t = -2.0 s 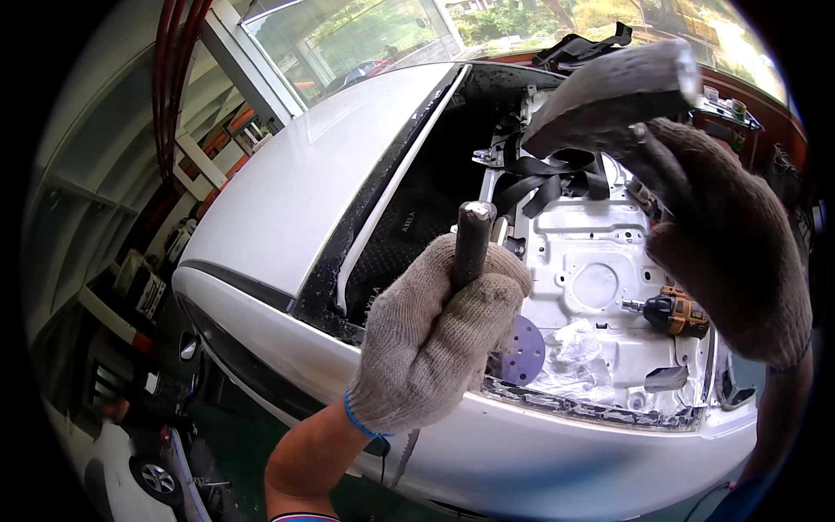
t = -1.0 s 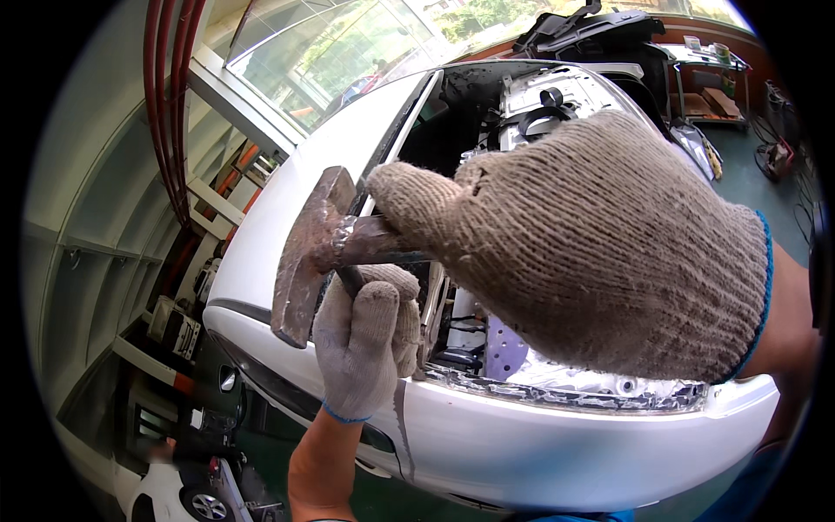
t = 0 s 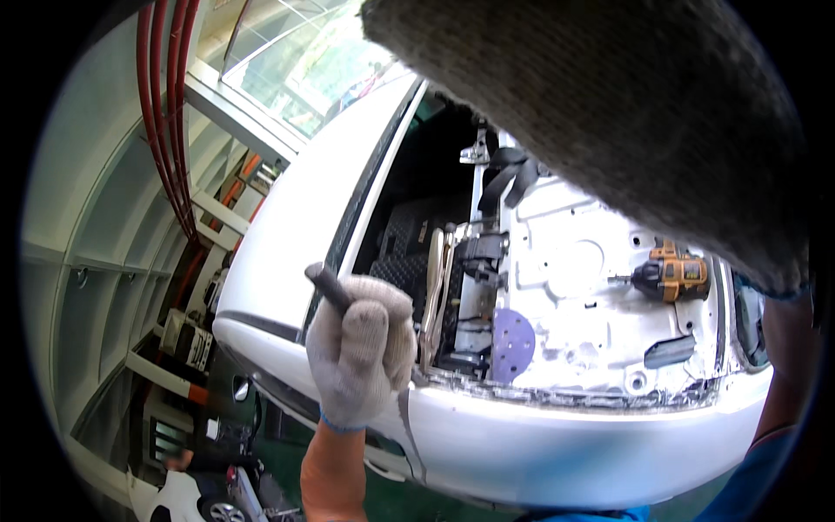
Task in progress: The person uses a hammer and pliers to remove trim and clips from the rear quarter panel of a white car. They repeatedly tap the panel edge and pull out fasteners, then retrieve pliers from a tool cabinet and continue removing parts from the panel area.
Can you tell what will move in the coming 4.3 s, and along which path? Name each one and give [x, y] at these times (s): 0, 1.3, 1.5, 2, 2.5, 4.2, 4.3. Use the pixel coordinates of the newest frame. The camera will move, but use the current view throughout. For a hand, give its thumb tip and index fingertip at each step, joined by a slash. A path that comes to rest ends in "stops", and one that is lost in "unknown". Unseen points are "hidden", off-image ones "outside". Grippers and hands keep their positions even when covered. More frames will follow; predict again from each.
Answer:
steel hammer: hidden [327, 290] [114, 53] [150, 20] [277, 294] [563, 253] [561, 251]
long dark metal chisel: [339, 298] [342, 309] [333, 324] [334, 308] [337, 306] [350, 313] [361, 314]
left hand: [364, 298]/[400, 296] [364, 310]/[395, 301] [357, 327]/[391, 317] [365, 311]/[388, 300] [359, 308]/[391, 300] [367, 338]/[420, 320] [384, 340]/[431, 322]
right hand: [476, 242]/[426, 189] [469, 248]/[440, 203] [463, 250]/[435, 206] [449, 269]/[428, 226] [451, 250]/[432, 210] [613, 286]/[609, 262] [612, 283]/[607, 260]

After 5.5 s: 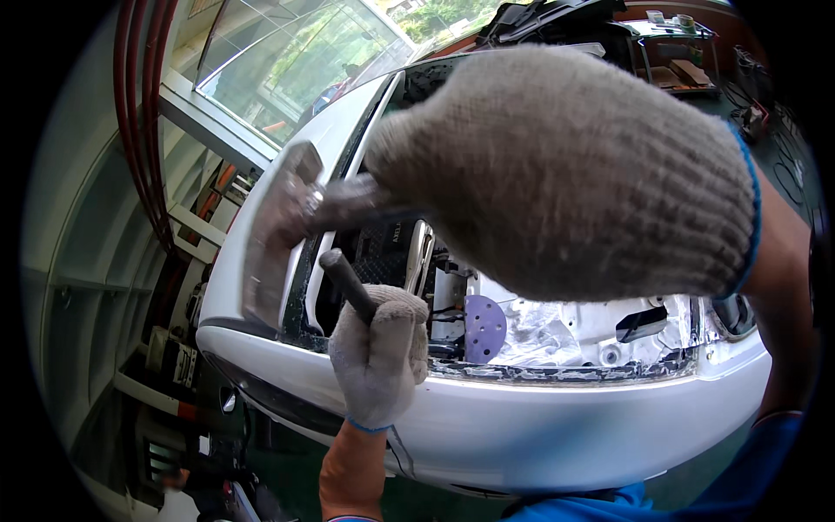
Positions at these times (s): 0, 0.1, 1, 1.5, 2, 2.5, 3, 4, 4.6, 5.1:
steel hammer: [339, 206] [272, 137] [468, 241] [562, 243] [529, 281] stops
long dark metal chisel: [357, 298] [348, 302] [411, 266] [523, 318] [516, 312] stops
silver locking pliers: [417, 271] [417, 271] [417, 271] [417, 271] [417, 271] [398, 277] [418, 275] [413, 275] [404, 297] [412, 293]
left hand: [395, 305]/[408, 304] [382, 307]/[398, 308] [422, 277]/[426, 285] [511, 283]/[507, 281] [405, 241]/[388, 225] [428, 289]/[419, 293] [444, 287]/[435, 285] [442, 286]/[433, 287] [448, 295]/[438, 289] [458, 276]/[438, 264]
right hand: [480, 224]/[460, 197] [479, 227]/[459, 201] [471, 294]/[485, 277] [547, 242]/[553, 225] [469, 226]/[480, 223] [397, 215]/[424, 232] [404, 240]/[435, 239] [408, 220]/[440, 247] [417, 206]/[445, 227] [490, 329]/[509, 293]

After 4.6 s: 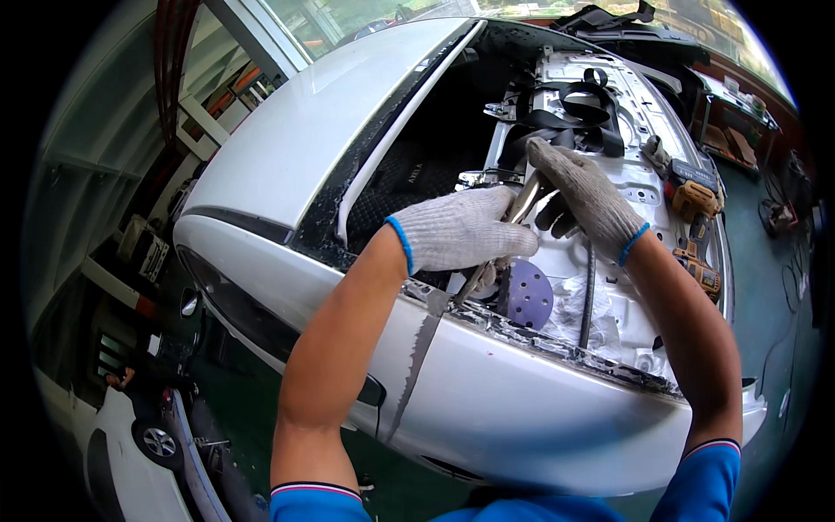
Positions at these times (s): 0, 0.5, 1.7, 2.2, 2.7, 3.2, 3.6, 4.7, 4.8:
left hand: [536, 248]/[512, 237] [554, 231]/[516, 210] [482, 436]/[459, 424] [494, 428]/[458, 396] [455, 453]/[431, 429] [455, 465]/[438, 443] [466, 460]/[454, 436] [474, 452]/[448, 428] [453, 454]/[423, 435]
right hand: [539, 139]/[536, 176] [575, 301]/[590, 269] [458, 379]/[528, 347] [452, 370]/[517, 324] [454, 354]/[515, 306] [464, 438]/[448, 420] [416, 459]/[404, 452] [396, 448]/[403, 439] [394, 447]/[408, 441]

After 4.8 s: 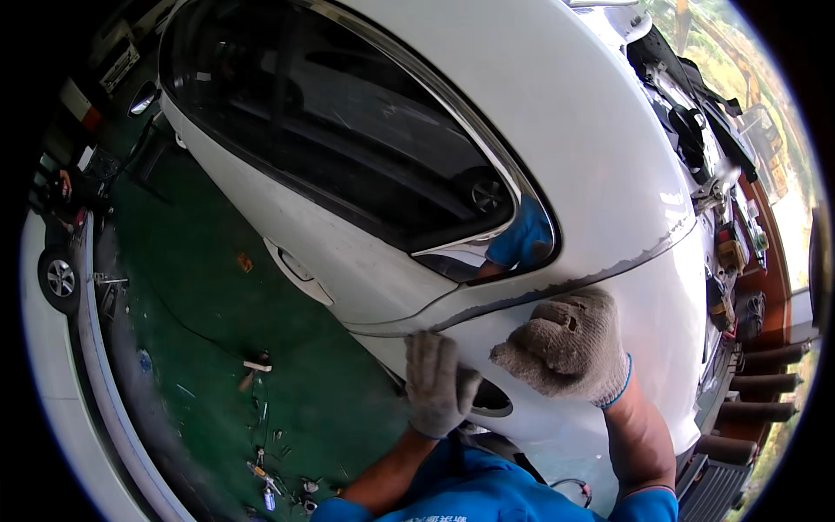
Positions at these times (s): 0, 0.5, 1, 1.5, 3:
left hand: [482, 373]/[457, 339] [460, 359]/[422, 329] [431, 347]/[390, 335] [458, 348]/[408, 333] [471, 441]/[466, 419]
right hand: [504, 356]/[535, 350] [607, 386]/[615, 380] [652, 393]/[656, 390] [658, 363]/[660, 363] [529, 500]/[524, 498]

